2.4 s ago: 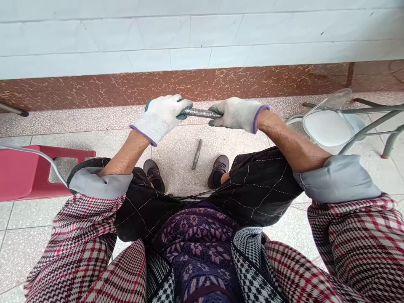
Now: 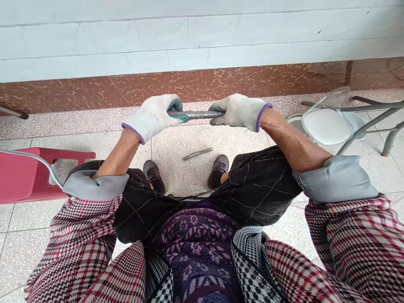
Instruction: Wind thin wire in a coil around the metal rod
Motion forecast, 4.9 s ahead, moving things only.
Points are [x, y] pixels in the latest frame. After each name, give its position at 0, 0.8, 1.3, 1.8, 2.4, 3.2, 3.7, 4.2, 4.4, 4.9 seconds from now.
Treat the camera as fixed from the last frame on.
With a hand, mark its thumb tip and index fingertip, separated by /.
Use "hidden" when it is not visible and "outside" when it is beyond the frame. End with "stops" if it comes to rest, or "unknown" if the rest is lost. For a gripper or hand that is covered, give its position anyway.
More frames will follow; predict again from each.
long metal rod with wire coil: [197, 114] [199, 92] [187, 70] [204, 118] [179, 118] [171, 118] [171, 88] [190, 98] [189, 80] [181, 116]
short metal rod wire spool: [198, 154] [197, 153] [198, 155] [205, 155] [207, 153] [206, 149] [206, 149] [207, 147] [208, 148] [203, 147]
left hand: [181, 118]/[181, 112] [186, 115]/[185, 111] [178, 95]/[177, 94] [184, 125]/[182, 124] [173, 123]/[172, 118] [164, 123]/[161, 121] [167, 104]/[162, 104] [179, 117]/[179, 117] [183, 108]/[183, 109] [165, 120]/[166, 122]
right hand: [213, 120]/[212, 117] [220, 91]/[219, 55] [201, 108]/[189, 104] [217, 96]/[213, 101] [211, 107]/[206, 111] [211, 103]/[205, 107] [200, 119]/[197, 121] [209, 104]/[204, 107] [201, 107]/[196, 110] [212, 102]/[205, 105]

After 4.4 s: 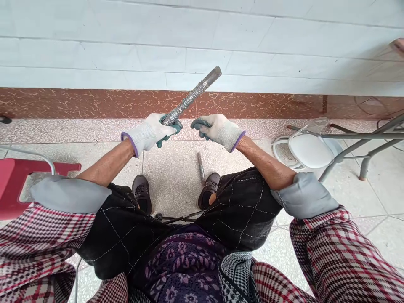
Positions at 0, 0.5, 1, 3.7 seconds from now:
long metal rod with wire coil: [185, 104] [176, 135] [158, 121] [136, 58]
short metal rod wire spool: [201, 167] [197, 167] [197, 167] [185, 164]
left hand: [178, 129]/[178, 129] [160, 139]/[161, 140] [145, 125]/[147, 125] [139, 82]/[156, 96]
right hand: [195, 129]/[191, 130] [206, 125]/[200, 127] [185, 142]/[177, 144] [191, 133]/[188, 133]

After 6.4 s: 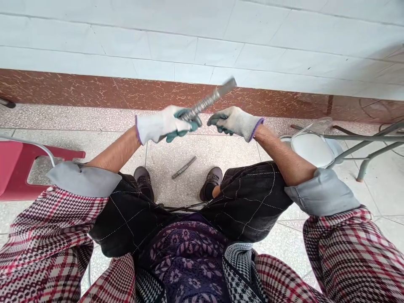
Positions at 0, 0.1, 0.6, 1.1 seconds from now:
long metal rod with wire coil: hidden [187, 85] [177, 134] [187, 92]
short metal rod wire spool: [184, 167] [184, 167] [195, 172] [195, 172]
right hand: [214, 124]/[208, 125] [208, 127]/[200, 127] [205, 126]/[198, 130] [206, 131]/[200, 133]

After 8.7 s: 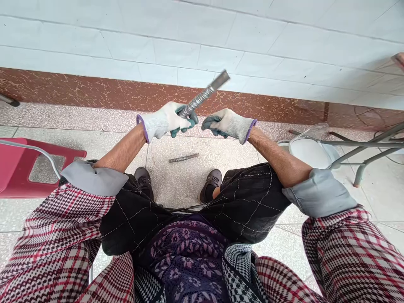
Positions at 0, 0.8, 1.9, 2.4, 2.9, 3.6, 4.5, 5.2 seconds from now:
long metal rod with wire coil: [196, 102] [182, 80] [179, 128] [200, 105] [183, 139] [191, 113] [184, 105] [218, 100]
short metal rod wire spool: [184, 158] [187, 167] [190, 167] [190, 166] [190, 166] [190, 166] [190, 166] [189, 162]
left hand: [189, 123]/[195, 120] [190, 105]/[188, 101] [170, 137]/[169, 132] [192, 124]/[198, 118] [173, 140]/[177, 142] [180, 123]/[186, 119] [204, 125]/[210, 110] [191, 121]/[196, 122]
right hand: [207, 129]/[202, 131] [206, 129]/[200, 131] [203, 137]/[198, 140] [217, 129]/[211, 132] [213, 125]/[208, 128] [225, 103]/[217, 100] [202, 121]/[206, 129] [224, 111]/[227, 110]

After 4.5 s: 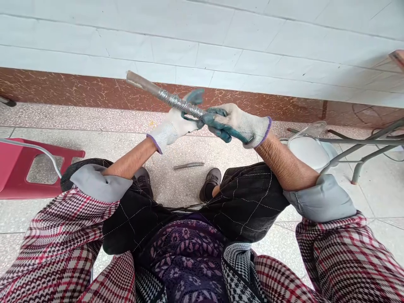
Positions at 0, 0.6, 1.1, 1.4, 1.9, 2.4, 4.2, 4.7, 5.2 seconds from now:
long metal rod with wire coil: [182, 104] [216, 98] [214, 109] [213, 113] [209, 118] [201, 127] [210, 119] [221, 108] [213, 123]
short metal rod wire spool: [189, 165] [188, 161] [185, 157] [186, 158] [185, 156] [184, 158] [174, 154] [167, 159] [168, 159]
left hand: [203, 124]/[209, 109] [190, 120]/[194, 121] [189, 131]/[192, 133] [189, 132]/[193, 132] [189, 124]/[192, 126] [189, 129]/[196, 125] [191, 135]/[197, 135] [190, 134]/[197, 134] [189, 129]/[194, 130]
right hand: [200, 120]/[204, 128] [223, 109]/[226, 108] unknown

